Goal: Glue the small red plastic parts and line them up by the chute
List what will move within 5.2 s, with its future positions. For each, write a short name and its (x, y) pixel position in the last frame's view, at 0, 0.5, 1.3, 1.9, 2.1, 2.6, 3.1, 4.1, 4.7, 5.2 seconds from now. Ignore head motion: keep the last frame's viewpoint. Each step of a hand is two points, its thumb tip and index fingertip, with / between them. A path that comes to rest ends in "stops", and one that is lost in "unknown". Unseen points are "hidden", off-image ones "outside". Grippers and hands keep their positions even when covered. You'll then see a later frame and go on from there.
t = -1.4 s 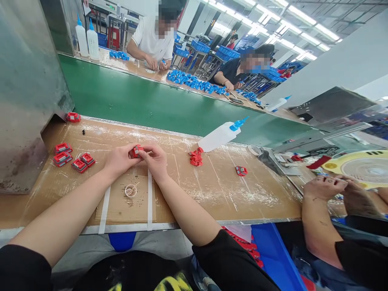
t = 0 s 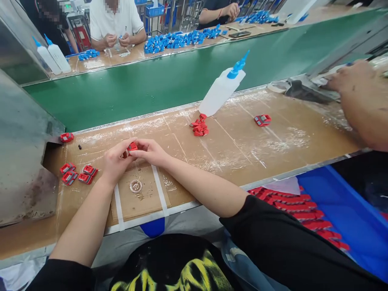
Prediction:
red toy car body: (132, 149) (148, 136) (266, 132) stops
red toy car body: hidden (113, 156) (119, 145) (130, 150) (133, 153) (136, 155) (136, 154) (126, 145) (126, 148) (133, 147)
thin glue applicator stick: hidden hidden (136, 183) (144, 158) (142, 147) (139, 152) (139, 150) hidden hidden hidden
left hand: (136, 153)/(136, 140) (115, 140)/(115, 129) (125, 142)/(126, 141) (140, 152)/(135, 141) (141, 158)/(139, 146) (140, 160)/(141, 145) (140, 160)/(142, 145) (136, 150)/(131, 137) (137, 150)/(131, 138) (140, 153)/(135, 142)
right hand: (130, 154)/(129, 152) (142, 143)/(147, 143) (133, 182)/(149, 175) (146, 149)/(158, 158) (145, 142)/(156, 151) (139, 146)/(153, 151) (141, 145)/(155, 151) (193, 123)/(194, 123) (138, 134)/(139, 141) (136, 145)/(133, 142)

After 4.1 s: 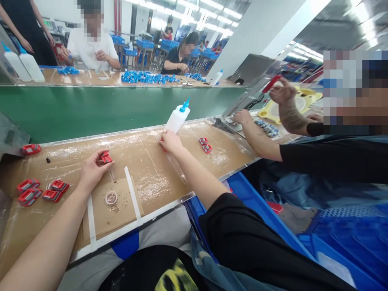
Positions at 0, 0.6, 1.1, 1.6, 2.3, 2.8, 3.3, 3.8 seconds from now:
red toy car body: (104, 158) (102, 160) (108, 159) (107, 161) (107, 160) (124, 157) (128, 150) (169, 173)
left hand: (114, 162)/(110, 151) (115, 162)/(110, 151) (118, 165)/(114, 155) (119, 165)/(115, 155) (118, 166)/(115, 154) (118, 166)/(118, 152) (118, 167)/(112, 144) (69, 193)/(60, 177)
right hand: (161, 141)/(162, 141) (117, 148)/(117, 154) (115, 157)/(112, 155) (114, 157)/(110, 155) (113, 162)/(111, 157) (115, 161)/(108, 160) (116, 156)/(114, 153) (163, 175)/(165, 172)

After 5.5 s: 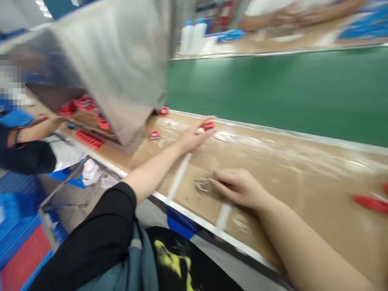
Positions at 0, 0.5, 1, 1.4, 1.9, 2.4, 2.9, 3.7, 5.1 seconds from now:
red toy car body: (207, 126) (223, 148) (224, 150) (222, 149) (225, 149) (223, 148) (224, 143) (225, 148) (237, 153)
thin glue applicator stick: hidden (241, 162) (242, 150) (244, 150) (223, 178) hidden hidden hidden hidden
left hand: (218, 129)/(218, 121) (225, 156)/(230, 142) (225, 157)/(230, 143) (223, 157)/(227, 144) (224, 156)/(227, 141) (226, 153)/(223, 141) (230, 150)/(227, 135) (230, 159)/(231, 146) (234, 170)/(245, 149)
right hand: (212, 182)/(228, 192) (253, 158)/(263, 175) (254, 145)/(257, 162) (255, 146)/(263, 163) (221, 175)/(240, 186) outside outside (259, 146)/(256, 140) (230, 158)/(232, 152)

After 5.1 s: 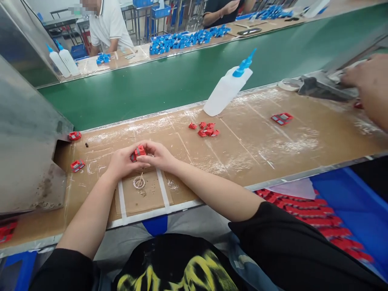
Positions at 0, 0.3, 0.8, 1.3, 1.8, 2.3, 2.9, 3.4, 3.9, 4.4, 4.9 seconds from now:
red toy car body: (139, 153) (145, 146) (217, 136) (290, 126) stops
red toy car body: hidden (128, 152) (122, 150) (113, 143) (134, 152) (135, 152) (135, 151) (125, 145) (125, 144) (130, 155) (130, 157)
thin glue applicator stick: hidden hidden hidden (139, 179) (144, 169) (138, 149) (139, 148) hidden hidden hidden hidden
left hand: (148, 163)/(145, 144) (138, 156)/(137, 139) (125, 138)/(127, 136) (110, 133)/(118, 134) (135, 154)/(138, 149) (136, 154)/(138, 149) (136, 153)/(138, 148) (135, 148)/(129, 140) (136, 149)/(131, 142) (139, 162)/(139, 138) (137, 165)/(138, 136)
right hand: (137, 160)/(137, 153) (141, 155)/(145, 151) (218, 130)/(226, 127) (137, 180)/(151, 176) (142, 160)/(157, 163) (140, 146)/(152, 152) (143, 146)/(156, 153) (143, 159)/(149, 157) (173, 125)/(170, 120) (134, 154)/(132, 150) (136, 159)/(131, 154)

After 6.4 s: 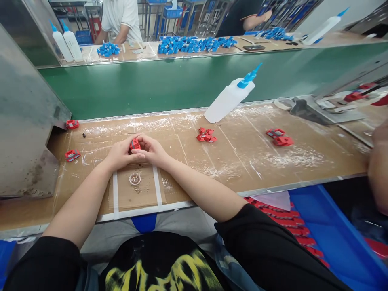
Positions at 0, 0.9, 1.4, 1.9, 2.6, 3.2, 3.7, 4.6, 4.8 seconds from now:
red toy car body: (135, 145) (162, 149) hidden hidden (272, 141) (272, 141) hidden hidden hidden
red toy car body: hidden (122, 147) (129, 144) (132, 145) (136, 145) (137, 147) (136, 146) (131, 143) (132, 142)
thin glue applicator stick: hidden hidden hidden hidden (140, 174) (145, 144) (147, 144) hidden hidden
left hand: (144, 155)/(142, 136) (132, 151)/(124, 143) (137, 149)/(133, 138) unknown
right hand: (132, 152)/(134, 146) (158, 139)/(157, 144) unknown

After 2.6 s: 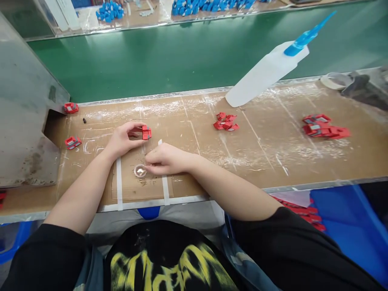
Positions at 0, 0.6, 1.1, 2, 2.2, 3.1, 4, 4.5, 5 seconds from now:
thin glue applicator stick: (145, 167) (152, 132) (154, 132) hidden hidden hidden hidden hidden hidden
left hand: (146, 142)/(147, 126) (148, 144)/(146, 131) (147, 143)/(146, 130) (146, 139)/(143, 125) (145, 137)/(143, 123) (144, 140)/(146, 126) (147, 139)/(149, 122) (155, 142)/(152, 120) (152, 147)/(155, 123)
right hand: (147, 167)/(161, 167) (157, 129)/(167, 136) (160, 127)/(173, 133) (152, 139)/(160, 138) (217, 107)/(220, 109) (142, 133)/(140, 129) (144, 130)/(142, 126) (140, 135)/(143, 138) (146, 138)/(139, 138)

